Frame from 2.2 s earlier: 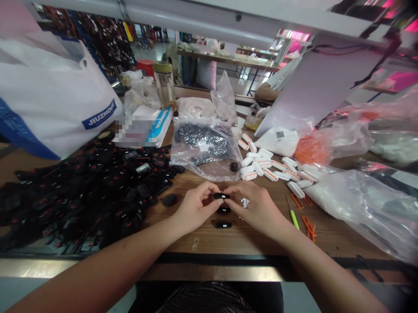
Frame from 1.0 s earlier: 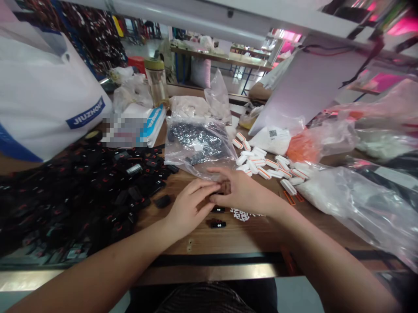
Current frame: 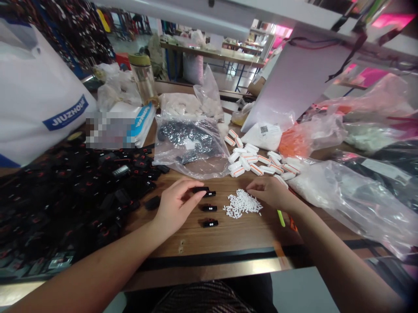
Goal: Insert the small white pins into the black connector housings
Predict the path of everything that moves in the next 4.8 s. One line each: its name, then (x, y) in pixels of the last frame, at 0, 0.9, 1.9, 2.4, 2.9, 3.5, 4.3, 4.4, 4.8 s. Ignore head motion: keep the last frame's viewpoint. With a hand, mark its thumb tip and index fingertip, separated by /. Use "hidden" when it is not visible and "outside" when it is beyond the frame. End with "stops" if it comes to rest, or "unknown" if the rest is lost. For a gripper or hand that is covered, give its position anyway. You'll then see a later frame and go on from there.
black connector housing: (201, 190) (200, 189) (201, 195) (201, 194) (204, 194) (203, 196) stops
left hand: (203, 192)/(204, 187) (202, 192)/(207, 186) (205, 198)/(211, 192) (204, 196)/(209, 188) (206, 197)/(210, 189) (207, 200)/(212, 193) stops
right hand: (249, 190)/(247, 193) (251, 191)/(249, 192) (211, 195)/(208, 200) (209, 198)/(203, 197) (251, 187)/(247, 190) (229, 192)/(230, 197) (211, 204)/(205, 203) stops

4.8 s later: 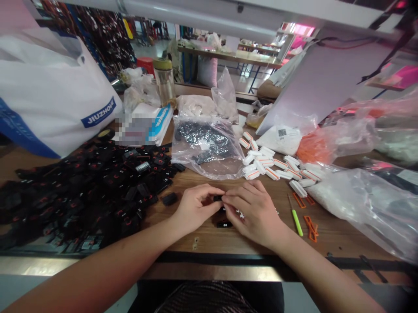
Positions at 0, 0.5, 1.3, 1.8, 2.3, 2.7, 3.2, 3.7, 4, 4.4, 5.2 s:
black connector housing: (218, 198) (229, 184) (226, 188) stops
black connector housing: hidden hidden hidden (224, 200) (217, 194) (215, 188) (214, 189) (216, 191) (221, 196) (220, 198) (216, 195)
left hand: (222, 202)/(225, 194) (214, 190)/(214, 181) (214, 190)/(217, 186) (225, 207)/(229, 192) (220, 198)/(224, 191) (219, 193)/(221, 185) (218, 194)/(219, 186) (220, 196)/(222, 188) (223, 201)/(227, 193) (223, 201)/(229, 195) (220, 199)/(224, 192)
right hand: (228, 204)/(221, 203) (235, 186)/(232, 182) (229, 157)/(224, 157) (228, 204)/(227, 200) (270, 196)/(269, 200) (272, 203)/(268, 205) (278, 202)/(276, 206) (274, 202)/(274, 206) (246, 201)/(247, 206) (231, 199)/(230, 203) (250, 198)/(241, 194)

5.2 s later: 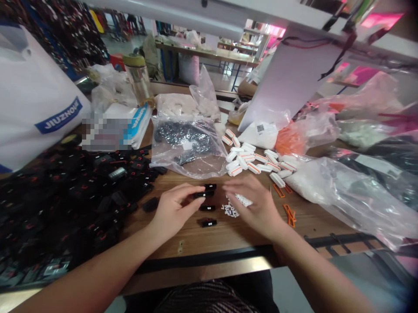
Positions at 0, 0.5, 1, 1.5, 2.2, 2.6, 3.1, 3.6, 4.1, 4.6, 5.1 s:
black connector housing: (199, 195) (200, 195) (201, 196) (201, 201) (201, 199) (212, 211) (212, 235) stops
black connector housing: hidden hidden hidden hidden hidden hidden hidden hidden (209, 184) (200, 192) (198, 191)
left hand: (203, 199)/(207, 190) (204, 199)/(207, 191) (206, 200)/(209, 192) (205, 203)/(211, 195) (204, 201)/(210, 194) (204, 212)/(209, 197) (196, 195)/(200, 192) (198, 195)/(202, 198) (204, 200)/(208, 186) (203, 196)/(205, 189) (201, 195)/(203, 189)
right hand: (232, 194)/(223, 191) (259, 198)/(257, 201) (260, 197)/(259, 203) (211, 203)/(211, 207) (211, 202)/(204, 201) (222, 216)/(220, 219) (224, 222)/(219, 224) (214, 155)/(212, 151) (207, 195)/(199, 172) (258, 196)/(257, 203) (263, 201)/(267, 207)

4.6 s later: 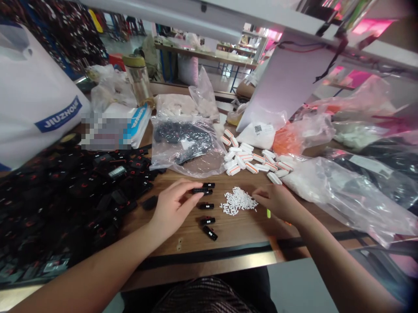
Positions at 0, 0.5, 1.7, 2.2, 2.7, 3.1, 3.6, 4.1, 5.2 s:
right hand: (255, 195)/(254, 201) (260, 199)/(263, 206) (262, 194)/(260, 196) (222, 193)/(221, 197) (209, 196)/(208, 198) (211, 197)/(201, 195) (248, 188)/(244, 191) (261, 201)/(261, 206) (263, 200)/(263, 204)

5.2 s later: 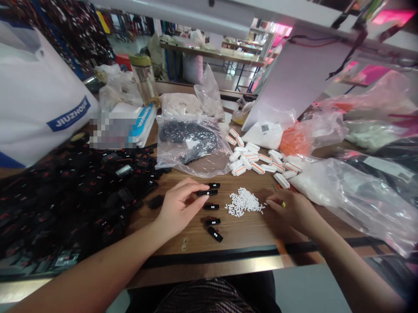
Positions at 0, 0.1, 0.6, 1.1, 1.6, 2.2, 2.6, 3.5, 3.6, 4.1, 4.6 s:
black connector housing: (215, 234) (215, 234) (215, 234) (215, 234) (215, 234) (215, 234) (215, 234) (219, 243) stops
black connector housing: (204, 193) (203, 193) (202, 195) (202, 196) (202, 194) (197, 191) (187, 219) stops
green-handled pick tool: (283, 205) (283, 205) (283, 205) (283, 205) (283, 205) (283, 205) (296, 214) (268, 238) (261, 239) (261, 239) (254, 244)
left hand: (207, 196)/(211, 190) (207, 196)/(211, 190) (207, 198)/(211, 192) (208, 197)/(211, 193) (205, 197)/(210, 190) (198, 195)/(198, 190) (186, 219)/(189, 216) (216, 248)/(219, 239) stops
right hand: (270, 201)/(269, 206) (269, 201)/(271, 207) (213, 193)/(212, 197) (211, 195)/(209, 199) (216, 200)/(205, 197) (294, 215)/(280, 210) (292, 214)/(289, 211) (251, 233)/(245, 238) (245, 236)/(239, 243) (246, 235)/(240, 244) (237, 242)/(234, 251)

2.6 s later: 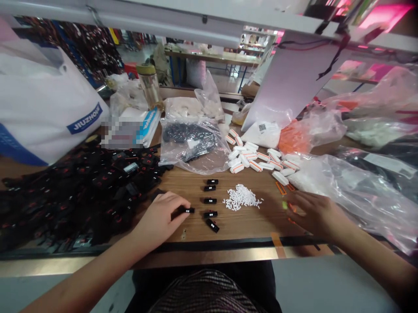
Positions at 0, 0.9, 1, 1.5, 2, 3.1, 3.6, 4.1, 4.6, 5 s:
black connector housing: (212, 225) (216, 234) stops
green-handled pick tool: (287, 206) (256, 223) (250, 225) (250, 225) (244, 229) (246, 226) (258, 228) (270, 222) stops
left hand: (186, 211)/(188, 209) (213, 237)/(216, 230) (213, 236)/(217, 229) (213, 236)/(217, 229) (213, 236)/(217, 229) (213, 236)/(218, 229) (214, 238)/(219, 229) (158, 196)/(152, 197) (159, 200)/(159, 197) (186, 215)/(190, 211)
right hand: (286, 208)/(283, 205) (243, 222)/(239, 227) (238, 225)/(233, 232) (239, 225)/(235, 233) (231, 231)/(229, 239) (235, 226)/(230, 235) (243, 225)/(237, 235) (259, 215)/(253, 224) stops

